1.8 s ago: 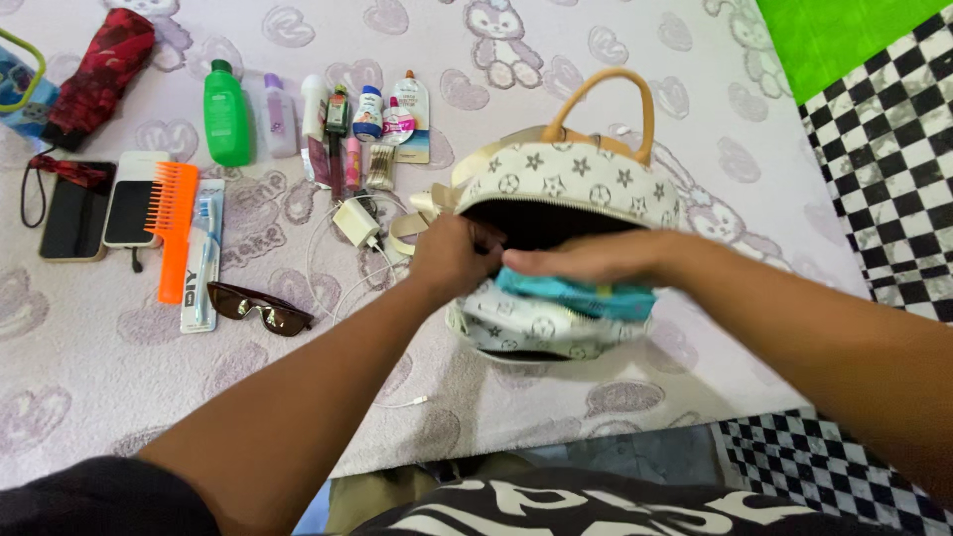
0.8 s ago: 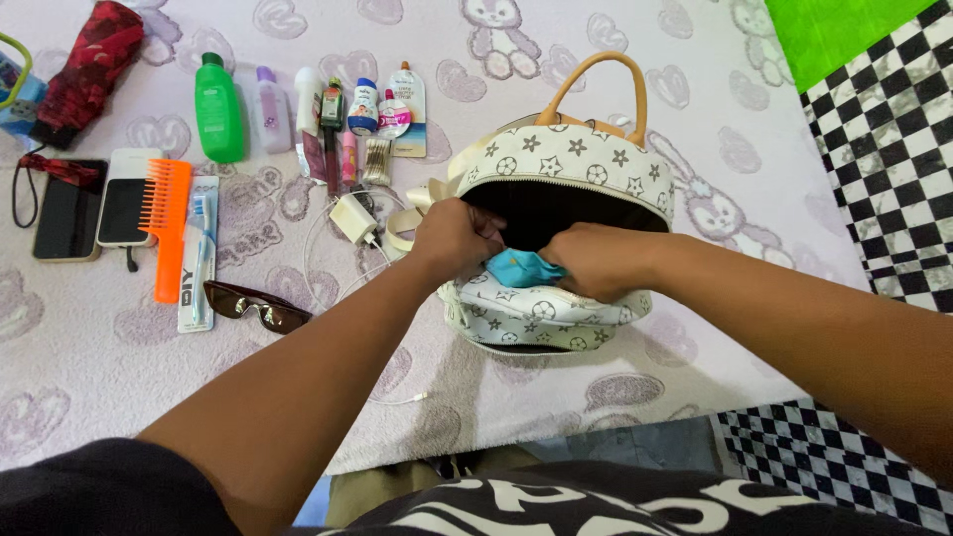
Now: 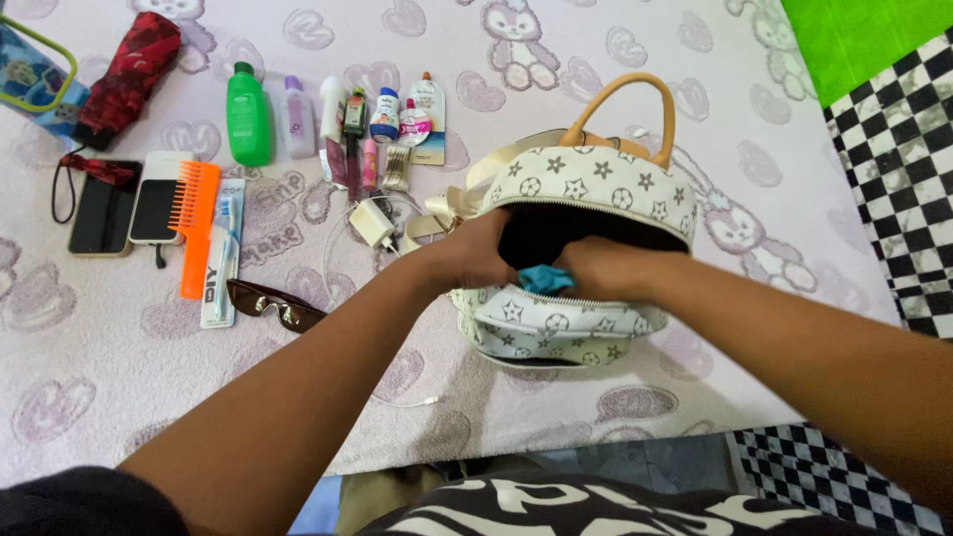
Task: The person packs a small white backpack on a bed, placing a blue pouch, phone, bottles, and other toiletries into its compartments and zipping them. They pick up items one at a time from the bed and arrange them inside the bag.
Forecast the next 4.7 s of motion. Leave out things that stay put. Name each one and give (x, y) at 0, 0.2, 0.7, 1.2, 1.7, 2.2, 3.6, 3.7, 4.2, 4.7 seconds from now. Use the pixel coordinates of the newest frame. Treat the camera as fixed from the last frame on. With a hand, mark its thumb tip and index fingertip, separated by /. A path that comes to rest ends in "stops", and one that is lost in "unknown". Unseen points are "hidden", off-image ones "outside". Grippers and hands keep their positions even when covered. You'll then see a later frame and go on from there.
teal plastic pouch: (545, 278) (547, 279) (610, 281) (610, 281) (610, 281) (610, 281) hidden hidden hidden hidden
small white patterned backpack: (575, 253) (569, 250) (573, 250) (571, 249) (561, 237) (562, 217) (562, 213) (565, 210) (567, 206) (562, 281)
left hand: (518, 280)/(522, 215) (518, 265)/(514, 214) (538, 271)/(536, 256) (575, 294)/(578, 279) (591, 283)/(581, 128) (586, 288)/(586, 131) (571, 220)/(571, 135) (569, 228)/(565, 177) (564, 260)/(555, 192) (485, 246)/(446, 154)
right hand: (561, 301)/(564, 286) (549, 285)/(550, 288) (586, 272)/(574, 255) (589, 267)/(590, 264) (591, 267)/(595, 265) (600, 244)/(602, 244) (616, 233)/(592, 235) (622, 223)/(605, 225) (624, 223)/(619, 203) (575, 200)/(574, 155)

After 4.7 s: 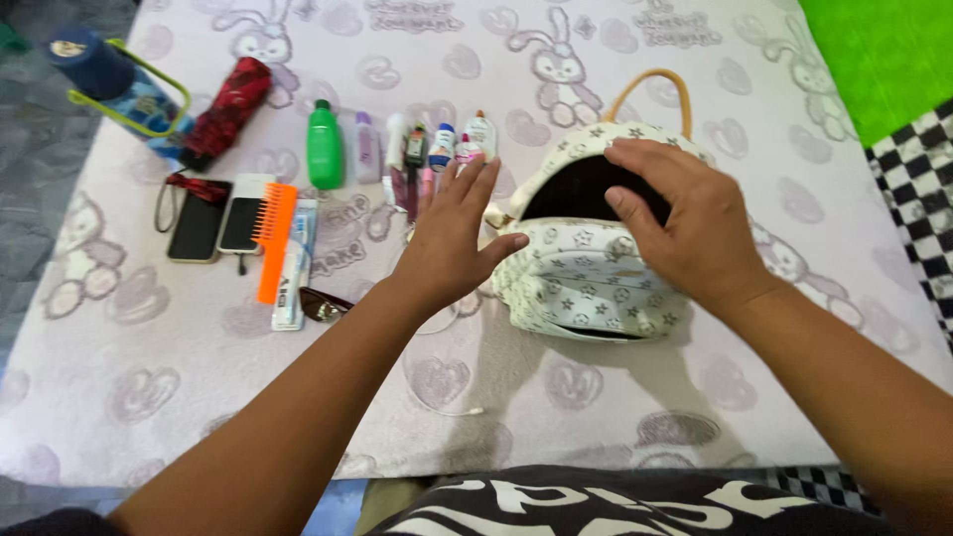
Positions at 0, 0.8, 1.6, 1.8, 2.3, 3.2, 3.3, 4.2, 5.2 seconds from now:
small white patterned backpack: (599, 235) (599, 235) (599, 235) (599, 235) (599, 235) (599, 235) (599, 235) (599, 235) (600, 209)
white and black power bank: (246, 213) (246, 213) (246, 213) (246, 213) (259, 183) (264, 137) (286, 146) (612, 182) (646, 162)
left hand: (527, 240)/(496, 157) (288, 213)/(253, 170) (208, 199)/(182, 169) (204, 200)/(180, 171) (206, 205)/(188, 185) (211, 163)/(187, 158) (220, 140)/(222, 151) (629, 171)/(623, 138) (576, 292)/(573, 249)
right hand: (613, 192)/(613, 153) (353, 211)/(350, 158) (284, 175)/(272, 138) (273, 182)/(263, 151) (268, 211)/(265, 138) (291, 128)/(309, 117) (308, 140)/(325, 129) (639, 151)/(624, 119) (670, 155)/(679, 120)

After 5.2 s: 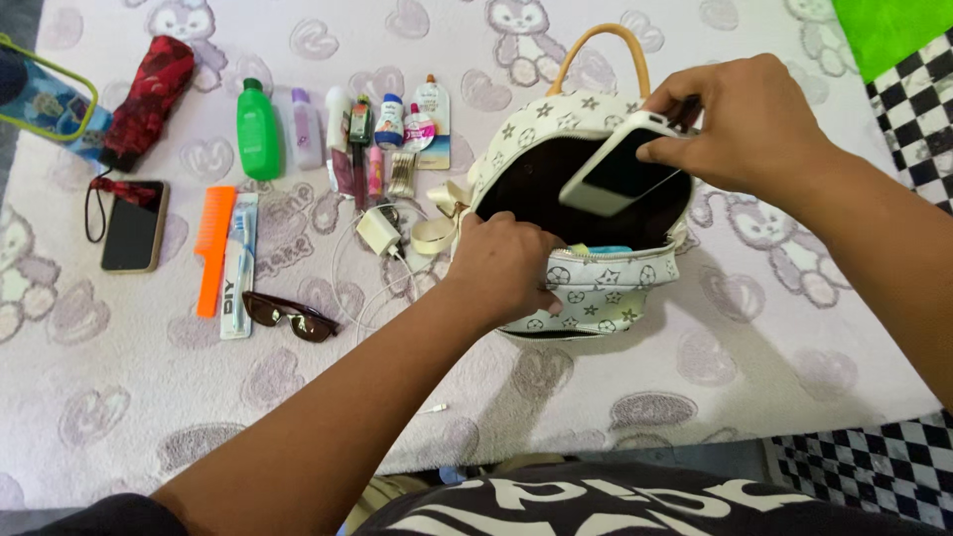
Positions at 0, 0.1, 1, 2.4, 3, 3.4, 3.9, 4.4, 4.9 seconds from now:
small white patterned backpack: (578, 216) (582, 216) (580, 225) (583, 208) (574, 214) (593, 230) stops
white and black power bank: (622, 167) (633, 148) (595, 228) (608, 222) hidden hidden hidden hidden hidden
left hand: (551, 315)/(547, 266) (555, 319)/(540, 277) (555, 317)/(574, 276) (571, 297)/(582, 218) (558, 294)/(570, 206) (488, 260)/(469, 180) (317, 280)/(272, 211) (158, 309)/(103, 251) (101, 314)/(51, 266)
right hand: (651, 155)/(660, 114) (660, 138)/(673, 102) (615, 223)/(600, 191) (627, 223)/(607, 210) (665, 172)/(632, 158) (618, 63)/(596, 28) (331, 168)/(290, 135) (196, 223)/(195, 214) (223, 228)/(240, 228)

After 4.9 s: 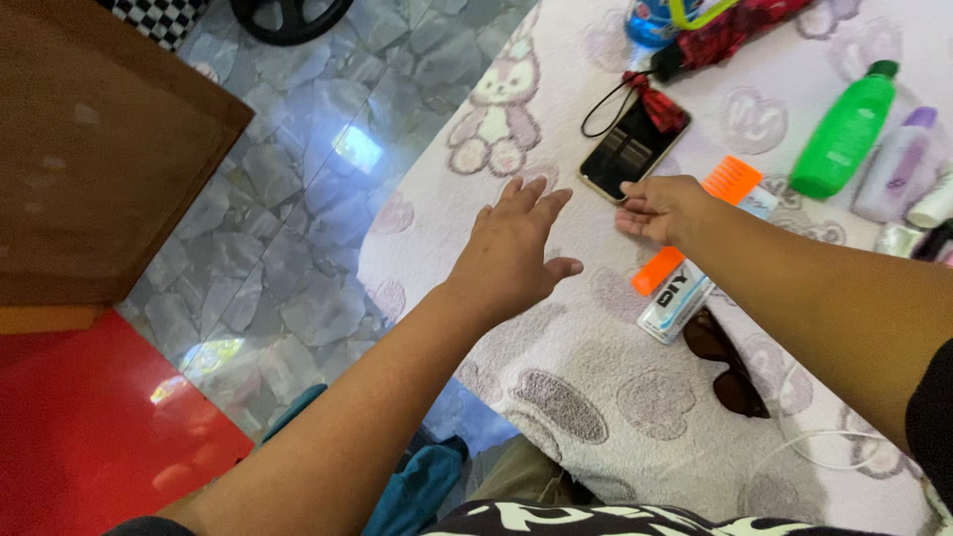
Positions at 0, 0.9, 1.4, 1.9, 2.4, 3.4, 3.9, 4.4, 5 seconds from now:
black smartphone in beige case: (634, 147) (638, 116) (681, 260) outside outside hidden hidden outside outside
left hand: (575, 273)/(565, 191) (556, 279)/(545, 206) (621, 314)/(623, 241) (709, 367)/(702, 273) (883, 384)/(837, 349) outside outside outside outside
right hand: (623, 185)/(629, 191) (633, 145)/(647, 162) (678, 257)/(664, 267) (789, 365)/(786, 367) outside outside unknown

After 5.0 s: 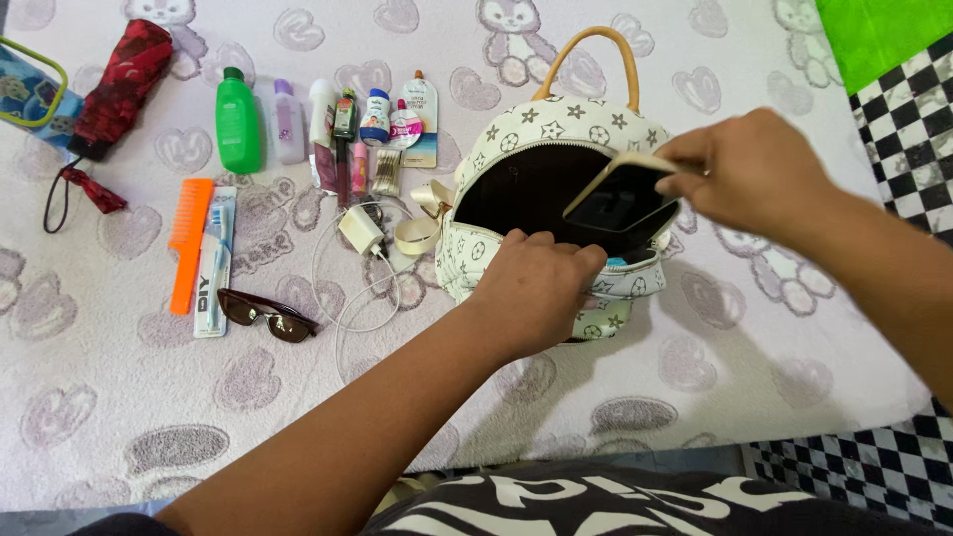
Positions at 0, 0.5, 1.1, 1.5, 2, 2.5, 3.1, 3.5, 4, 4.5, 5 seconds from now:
small white patterned backpack: (558, 220) (555, 222) (556, 219) (561, 214) (561, 215) (566, 207) (568, 204) (563, 200) (563, 201) (564, 212) (562, 202)
black smartphone in beige case: (625, 197) (640, 190) (591, 233) (588, 237) (590, 248) (588, 221) (586, 209) (586, 208) (585, 206) (587, 209) (589, 201)
left hand: (585, 306)/(581, 281) (591, 310)/(582, 279) (600, 315)/(588, 287) (600, 308)/(584, 282) (602, 315)/(598, 284) (600, 293)/(587, 269) (607, 294)/(591, 267) (600, 280)/(592, 245) (621, 267)/(595, 241) (588, 247)/(535, 114) (591, 259)/(551, 112)
right hand: (672, 191)/(670, 171) (691, 182)/(688, 151) (620, 240)/(615, 223) (611, 245)/(611, 235) (617, 263)/(600, 240) (618, 249)/(598, 226) (611, 239)/(607, 216) (614, 224)/(604, 209) (613, 223)/(602, 210) (616, 231)/(606, 209) (622, 234)/(615, 192)

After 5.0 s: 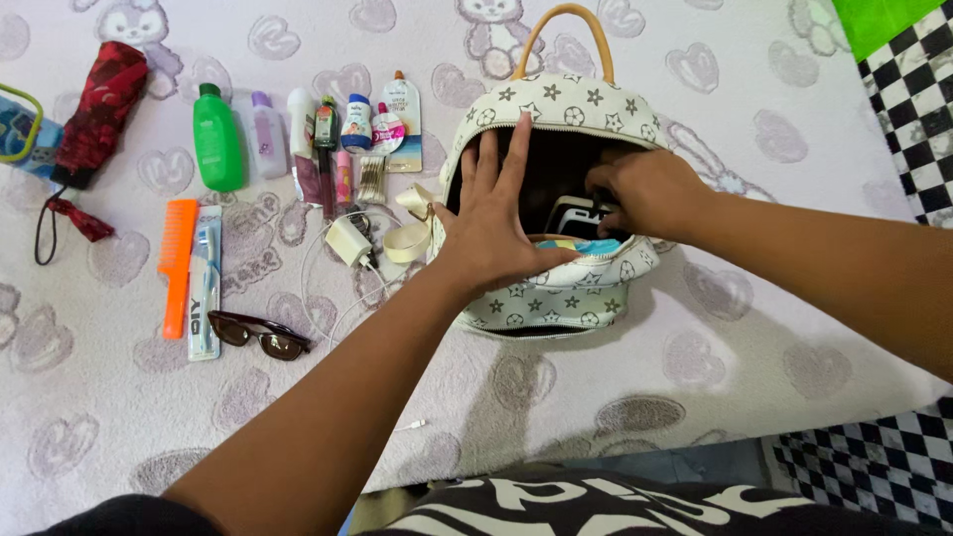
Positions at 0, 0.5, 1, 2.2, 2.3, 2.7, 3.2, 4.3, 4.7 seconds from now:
green plastic bottle: (217, 140) (217, 140) (217, 140) (217, 140) (217, 140) (217, 140) (217, 140) (234, 120) (210, 145)
left hand: (577, 266)/(525, 120) (585, 267)/(525, 118) (575, 247)/(519, 109) (480, 220)/(474, 192) (455, 228)/(455, 217) (363, 257)/(337, 273) (189, 267)/(177, 242) (55, 275)/(39, 245) (55, 262)/(46, 233)
right hand: (610, 236)/(600, 194) (611, 245)/(589, 211) (616, 223)/(573, 188) (639, 126)/(626, 103) (640, 116)/(629, 96) (525, 104)/(526, 101) (315, 132)/(325, 117) (232, 193)/(227, 158) (202, 179)/(199, 169)

